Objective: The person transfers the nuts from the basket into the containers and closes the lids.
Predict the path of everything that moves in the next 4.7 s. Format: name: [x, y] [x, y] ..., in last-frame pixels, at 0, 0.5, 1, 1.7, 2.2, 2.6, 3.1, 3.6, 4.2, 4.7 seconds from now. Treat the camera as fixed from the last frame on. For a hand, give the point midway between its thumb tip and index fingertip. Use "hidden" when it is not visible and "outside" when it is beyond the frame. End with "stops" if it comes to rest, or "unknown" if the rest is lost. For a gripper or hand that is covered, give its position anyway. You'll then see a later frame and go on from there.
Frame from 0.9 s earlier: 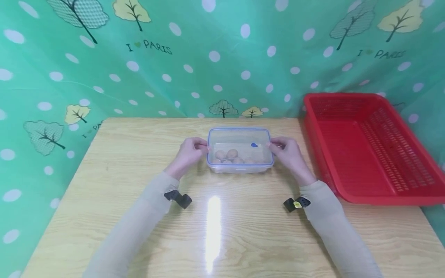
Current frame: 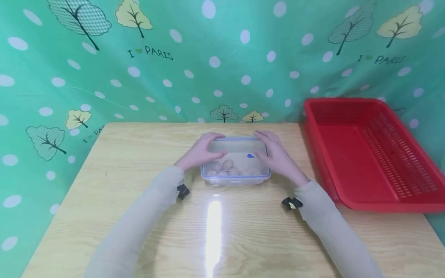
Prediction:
clear plastic container of nuts with blue-rimmed lid: [236, 161] [236, 161] [236, 161] [236, 164] [236, 164] [236, 164] [237, 170] stops
left hand: [223, 145] [223, 145] [224, 145] [225, 146] [228, 146] [228, 148] [230, 153] [231, 154] [227, 176] [229, 177]
right hand: [253, 143] [238, 142] [238, 142] [236, 143] [234, 139] [235, 143] [235, 148] [235, 149] [235, 149] [237, 155]

